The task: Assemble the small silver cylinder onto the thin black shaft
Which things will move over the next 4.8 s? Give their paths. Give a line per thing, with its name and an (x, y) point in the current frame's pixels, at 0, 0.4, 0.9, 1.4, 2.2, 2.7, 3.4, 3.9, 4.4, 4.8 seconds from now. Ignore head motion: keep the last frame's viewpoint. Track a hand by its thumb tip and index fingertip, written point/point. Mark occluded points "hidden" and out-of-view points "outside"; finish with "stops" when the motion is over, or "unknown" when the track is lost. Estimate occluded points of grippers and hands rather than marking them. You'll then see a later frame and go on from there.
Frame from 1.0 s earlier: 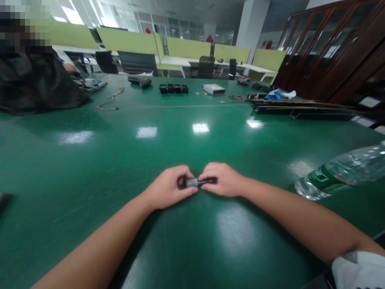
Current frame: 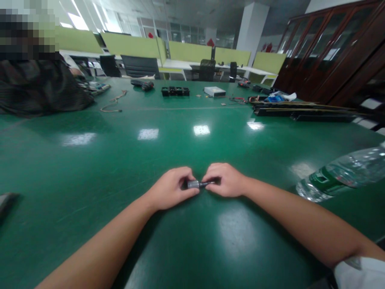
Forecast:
thin black cap-like shaft: (211, 182) (211, 183) (220, 173) (211, 180) (209, 182) (210, 181) (215, 180) (220, 171) (215, 173) (212, 177)
right hand: (208, 188)/(203, 186) (207, 188)/(205, 186) (217, 180)/(215, 178) (206, 186)/(202, 183) (204, 187)/(199, 185) (206, 186)/(203, 185) (210, 186)/(207, 184) (217, 177)/(215, 176) (211, 179)/(206, 175) (205, 185)/(203, 180)

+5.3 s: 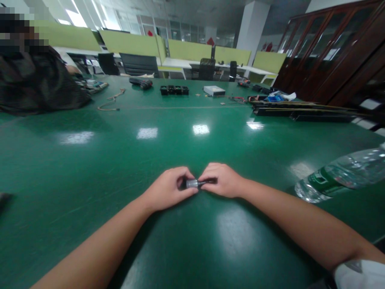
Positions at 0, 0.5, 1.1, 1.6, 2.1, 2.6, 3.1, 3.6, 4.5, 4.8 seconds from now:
thin black cap-like shaft: (208, 181) (208, 182) (208, 181) (210, 182) (213, 180) (216, 174) (208, 179) stops
right hand: (202, 188)/(198, 185) (202, 188)/(198, 185) (203, 188)/(200, 185) (204, 187)/(202, 185) (207, 187)/(206, 184) (213, 179)/(211, 178) (203, 186)/(199, 182) (202, 188)/(197, 185) (203, 188)/(201, 185) (204, 187)/(202, 185)

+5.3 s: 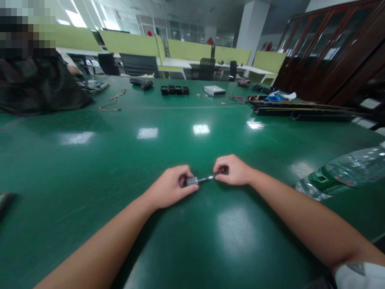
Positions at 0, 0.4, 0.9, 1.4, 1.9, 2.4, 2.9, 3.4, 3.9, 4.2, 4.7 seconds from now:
thin black cap-like shaft: (221, 171) (219, 174) (213, 178) (210, 181) (210, 181) (211, 181) (216, 179) (220, 171) (213, 177) (210, 179) (210, 180)
right hand: (217, 178)/(217, 177) (214, 182)/(213, 180) (207, 186)/(202, 182) (205, 187)/(200, 183) (204, 187)/(200, 184) (206, 187)/(203, 184) (209, 186)/(208, 183) (217, 177)/(216, 176) (207, 185)/(204, 180) (204, 185)/(202, 181) (204, 186)/(201, 182)

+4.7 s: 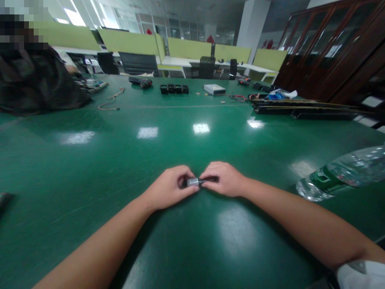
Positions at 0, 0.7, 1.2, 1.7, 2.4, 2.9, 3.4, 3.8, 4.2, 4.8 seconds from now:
thin black cap-like shaft: (209, 180) (210, 181) (215, 179) (220, 170) (214, 177) (211, 178) (209, 181) (211, 180) (215, 177) (218, 171)
right hand: (203, 186)/(200, 182) (205, 186)/(201, 183) (209, 185)/(207, 183) (218, 176)/(216, 175) (208, 185)/(205, 181) (207, 185)/(202, 182) (204, 187)/(200, 184) (206, 186)/(203, 184) (210, 184)/(207, 183) (214, 177)/(211, 175)

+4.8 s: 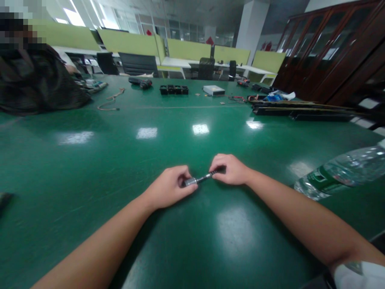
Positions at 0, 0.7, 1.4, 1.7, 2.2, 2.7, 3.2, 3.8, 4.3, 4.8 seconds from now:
thin black cap-like shaft: (217, 171) (209, 180) (210, 181) (211, 181) (214, 180) (220, 169) (216, 174) (210, 179) stops
right hand: (213, 177)/(211, 175) (202, 187)/(199, 184) (204, 187)/(201, 185) (206, 187)/(203, 185) (208, 186)/(207, 184) (215, 176)/(214, 174) (211, 182)/(208, 180) (205, 185)/(200, 183) (202, 189)/(198, 185) (203, 188)/(199, 185)

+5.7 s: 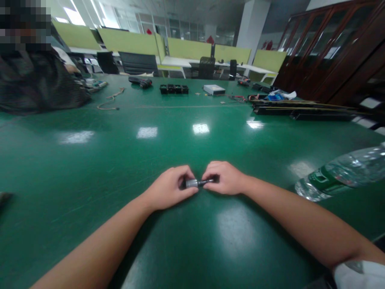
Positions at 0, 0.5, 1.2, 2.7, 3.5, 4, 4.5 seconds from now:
thin black cap-like shaft: (211, 181) (214, 178) (220, 171) (208, 180) (208, 181) (208, 179) (212, 178)
right hand: (206, 187)/(205, 185) (208, 184)/(207, 182) (214, 179)/(214, 177) (202, 187)/(198, 183) (202, 187)/(199, 184) (203, 184)/(200, 182) (206, 183)/(202, 180)

